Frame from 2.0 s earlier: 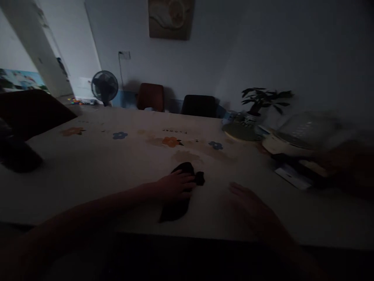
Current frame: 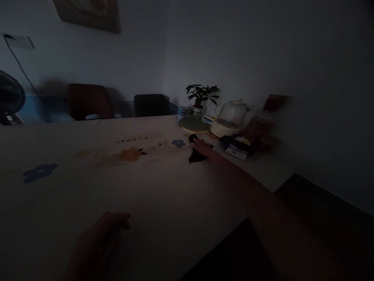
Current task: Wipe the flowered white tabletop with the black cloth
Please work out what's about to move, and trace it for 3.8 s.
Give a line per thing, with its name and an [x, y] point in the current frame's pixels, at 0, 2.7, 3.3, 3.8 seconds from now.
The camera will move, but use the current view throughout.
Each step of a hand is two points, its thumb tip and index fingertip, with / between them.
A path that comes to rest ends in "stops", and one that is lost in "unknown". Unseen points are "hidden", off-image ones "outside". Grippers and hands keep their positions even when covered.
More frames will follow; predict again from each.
black cloth: [198, 150] [181, 149] [82, 180] [55, 188]
left hand: [115, 224]/[124, 220] [111, 216]/[115, 210] [109, 222]/[121, 218] [99, 226]/[111, 215]
right hand: [191, 143]/[191, 140] [177, 154]/[176, 149] [71, 202]/[74, 182] [51, 203]/[50, 201]

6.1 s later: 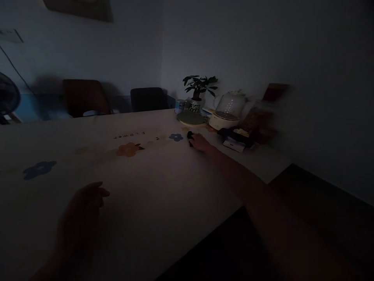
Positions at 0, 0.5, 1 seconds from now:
black cloth: [191, 139] [181, 155] [89, 202]
right hand: [189, 140]/[189, 141] [181, 161]/[177, 159] [88, 222]/[86, 207]

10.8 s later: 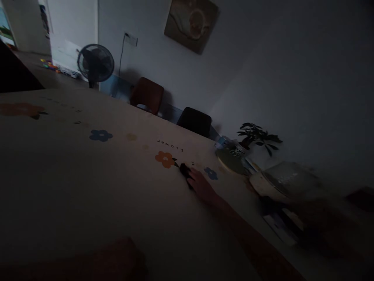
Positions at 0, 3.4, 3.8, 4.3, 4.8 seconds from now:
black cloth: [186, 173] [207, 185] [147, 185] [121, 177] [194, 195]
right hand: [187, 179]/[183, 171] [207, 189]/[201, 182] [132, 196]/[136, 184] [111, 187]/[115, 176] [231, 184]/[221, 184]

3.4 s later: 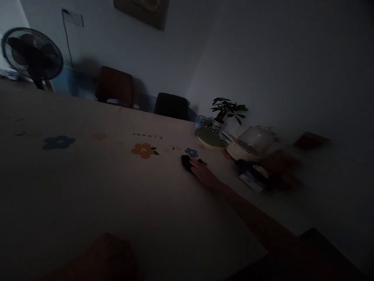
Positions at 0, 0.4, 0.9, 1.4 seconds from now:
black cloth: [189, 164] [125, 180] [95, 181] [175, 176]
right hand: [190, 168]/[185, 162] [112, 195]/[114, 182] [86, 193]/[89, 181] [207, 157]/[199, 159]

